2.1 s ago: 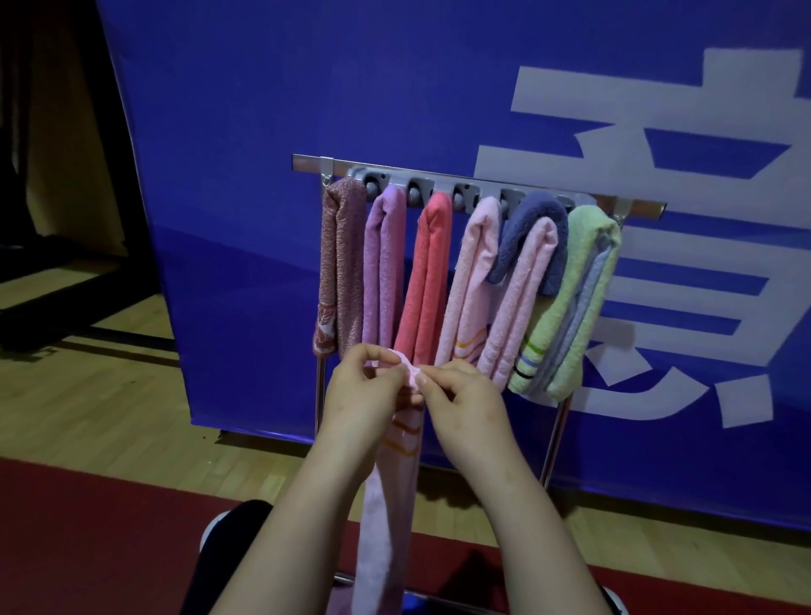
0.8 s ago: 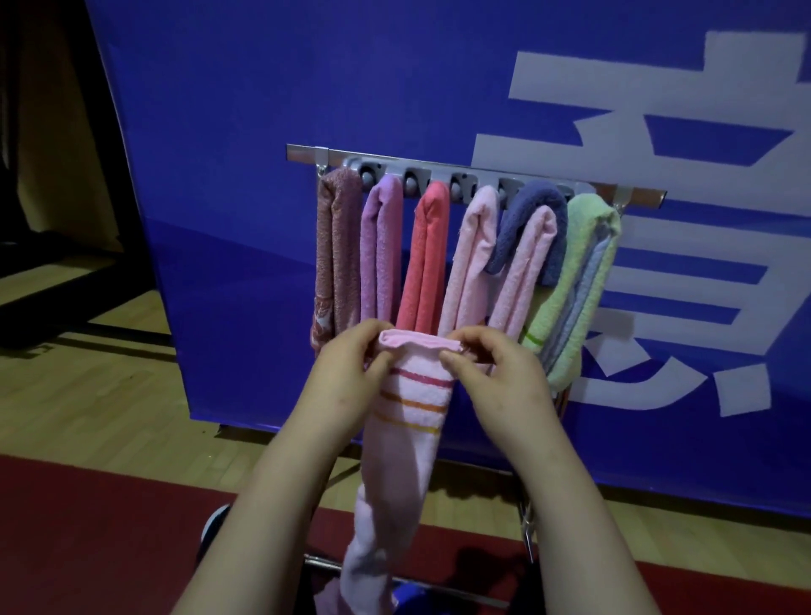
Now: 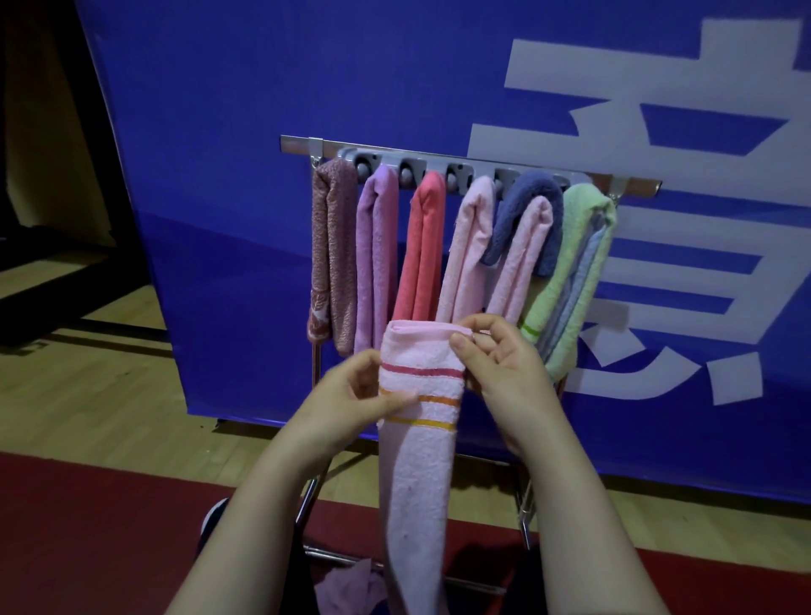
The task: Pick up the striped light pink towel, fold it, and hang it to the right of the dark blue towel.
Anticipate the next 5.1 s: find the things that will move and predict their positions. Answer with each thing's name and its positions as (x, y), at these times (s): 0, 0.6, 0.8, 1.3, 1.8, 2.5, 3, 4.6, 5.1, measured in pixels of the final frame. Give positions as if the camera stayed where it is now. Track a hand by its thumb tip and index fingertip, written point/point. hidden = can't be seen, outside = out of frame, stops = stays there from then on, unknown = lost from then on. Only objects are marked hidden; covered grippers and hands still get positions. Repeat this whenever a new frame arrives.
striped light pink towel: (417, 469) (444, 456) (420, 482) (396, 471) (403, 477) (421, 497) (422, 472) (467, 322) (466, 236)
left hand: (412, 397)/(413, 365) (447, 499)/(447, 476) (436, 464)/(435, 447) (407, 398)/(400, 401) (378, 387)/(384, 413) (452, 418)/(451, 418) (422, 390)/(418, 376) (451, 274)/(463, 277) (475, 140)/(483, 146)
right hand: (453, 336)/(450, 328) (509, 315)/(504, 307) (485, 381)/(468, 395) (417, 406)/(411, 433) (432, 415)/(427, 425) (433, 415)/(439, 396) (438, 410)/(431, 431) (499, 287)/(472, 289) (497, 156)/(490, 155)

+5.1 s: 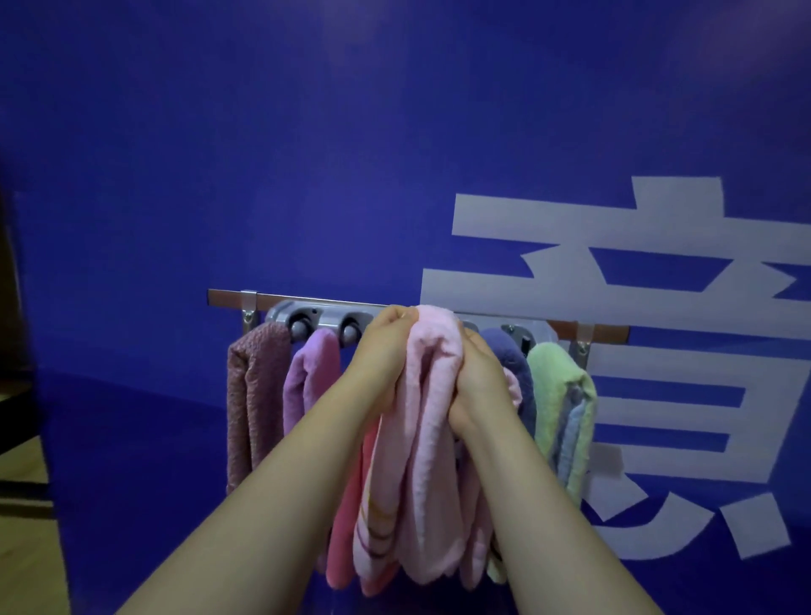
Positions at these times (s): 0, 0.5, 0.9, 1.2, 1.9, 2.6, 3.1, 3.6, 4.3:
striped light pink towel: (418, 425) (428, 437) (423, 437) (424, 453) (428, 466) (431, 370) stops
left hand: (420, 309)/(430, 315) (423, 333)/(433, 338) (423, 354)/(420, 360) (409, 371)/(419, 357) (428, 390)/(431, 385) (383, 433)/(383, 456) (382, 452)/(394, 453) (375, 479)/(374, 496) (436, 508)/(444, 484)
right hand: (447, 325)/(439, 326) (450, 346)/(450, 354) (451, 363)/(450, 374) (460, 387)/(453, 373) (436, 382)/(432, 384) (465, 452)/(471, 458) (481, 487)/(460, 482) (459, 481)/(465, 466) (411, 491)/(417, 497)

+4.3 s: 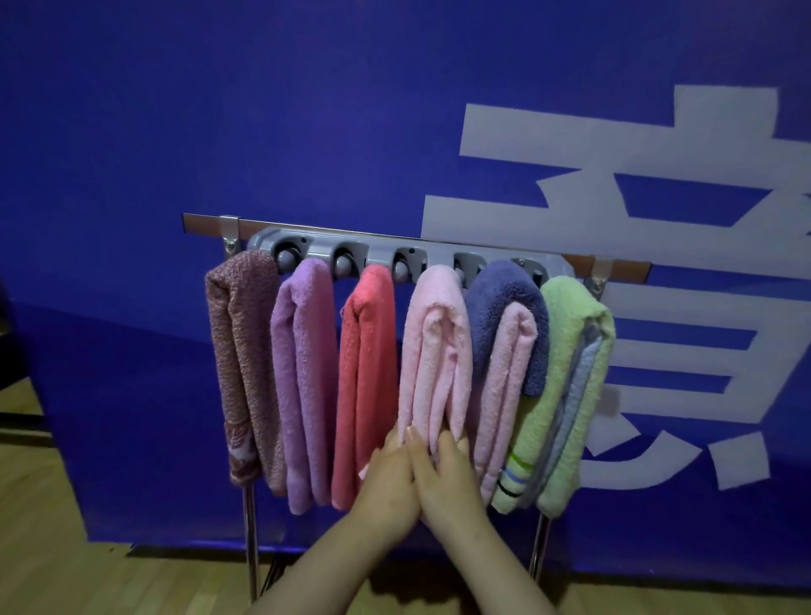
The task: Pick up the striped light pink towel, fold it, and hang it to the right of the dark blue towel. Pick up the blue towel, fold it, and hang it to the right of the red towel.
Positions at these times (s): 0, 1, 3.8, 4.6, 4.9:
striped light pink towel: (435, 304) (435, 309) hidden (421, 408) (421, 408)
left hand: (435, 445)/(443, 422) (430, 463)/(434, 451) outside outside outside
right hand: (409, 429)/(415, 434) (423, 449)/(423, 430) outside outside outside

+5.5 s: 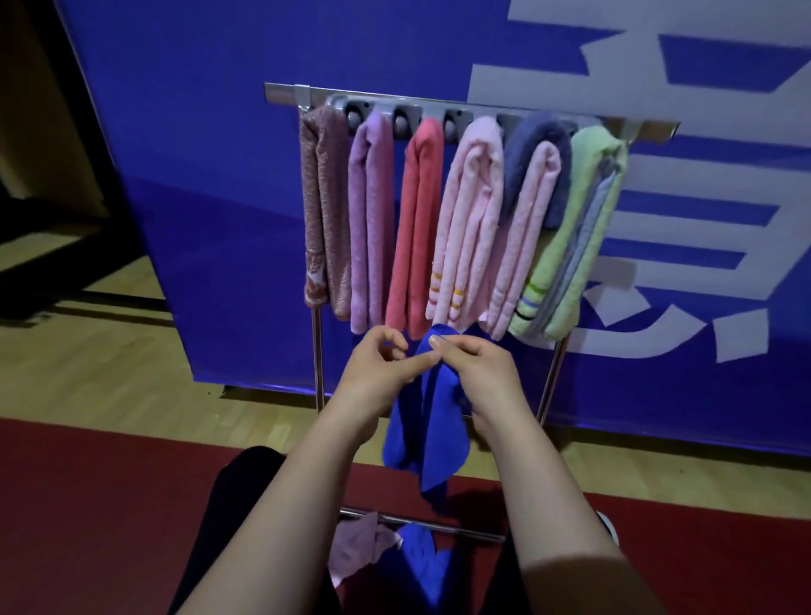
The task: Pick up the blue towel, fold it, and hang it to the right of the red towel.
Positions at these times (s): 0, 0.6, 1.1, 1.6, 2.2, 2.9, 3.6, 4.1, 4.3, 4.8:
bright blue towel: (428, 418) (402, 440) (432, 410) (433, 426) (415, 442) (408, 446) (453, 422) (439, 400) (442, 397) (432, 419)
left hand: (438, 353)/(411, 349) (424, 386)/(426, 375) (350, 350)/(361, 355) (314, 338)/(317, 342) (421, 361)/(425, 350) (402, 354)/(412, 353) (386, 399)/(379, 386) (372, 342)/(362, 337) (371, 323)/(358, 324) (378, 328)/(350, 331)
right hand: (431, 339)/(428, 343) (433, 358)/(432, 348) (510, 331)/(510, 321) (529, 337)/(545, 330) (427, 359)/(444, 334) (410, 366)/(405, 335) (489, 322)/(488, 313) (521, 338)/(509, 333) (525, 329)/(511, 325) (515, 320)/(514, 316)

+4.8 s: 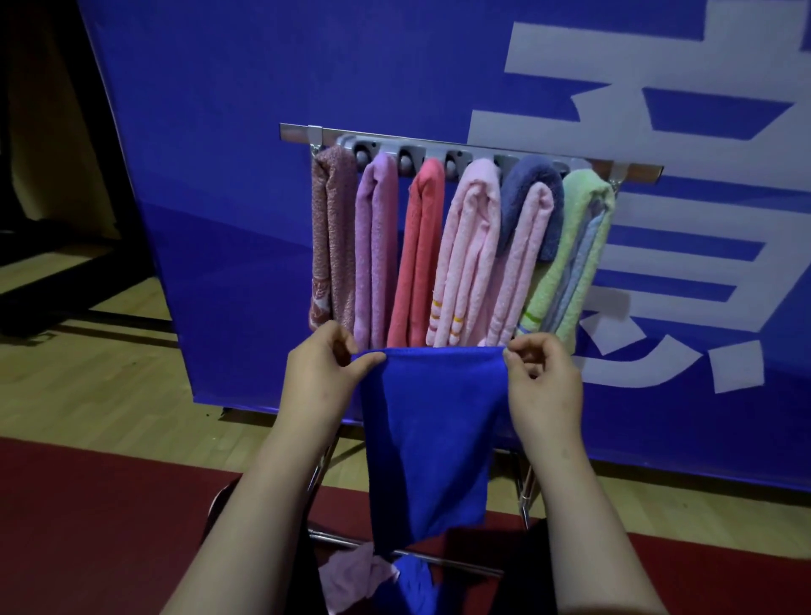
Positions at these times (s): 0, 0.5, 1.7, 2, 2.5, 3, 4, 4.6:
bright blue towel: (431, 444) (431, 447) (416, 459) (422, 452) (435, 447) (409, 430) (438, 433) (389, 403)
left hand: (380, 355)/(353, 357) (392, 352)/(389, 369) (418, 350)/(407, 333) (416, 343)/(427, 348) (406, 363)/(395, 359) (395, 350)/(386, 339) (453, 446)/(455, 424) (359, 323)/(379, 349)
right hand: (511, 349)/(510, 345) (492, 353)/(489, 350) (429, 353)/(423, 336) (442, 343)/(432, 335) (460, 344)/(451, 338) (458, 339)/(453, 336) (487, 320)/(485, 312) (404, 393)/(400, 397)

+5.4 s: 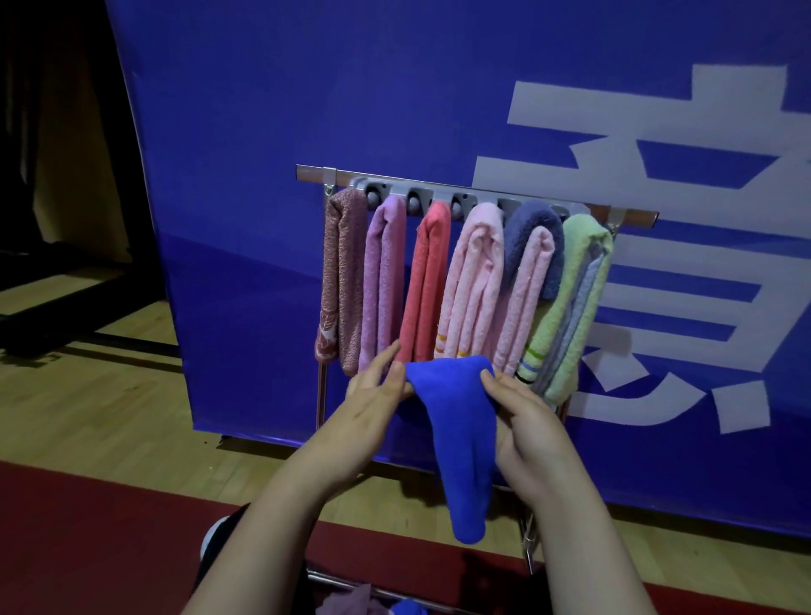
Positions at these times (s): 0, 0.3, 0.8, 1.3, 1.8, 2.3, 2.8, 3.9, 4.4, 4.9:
bright blue towel: (459, 425) (445, 440) (441, 448) (404, 354) (417, 344) (423, 312) (440, 214) stops
left hand: (401, 390)/(405, 355) (398, 372)/(435, 393) (423, 376)/(448, 373) (413, 357)/(412, 337) (412, 361)/(417, 345) (410, 302)/(420, 300) (427, 189)/(437, 207) (415, 213)/(427, 247) (417, 212)/(421, 253) (406, 247)/(417, 259)
right hand: (478, 374)/(458, 364) (475, 388)/(470, 383) (462, 403)/(469, 384) (377, 424)/(387, 372) (421, 378)/(412, 369) (428, 355)/(421, 348) (443, 243)/(441, 240) (444, 255)/(431, 250) (460, 278)/(456, 275) (440, 283)/(452, 278)

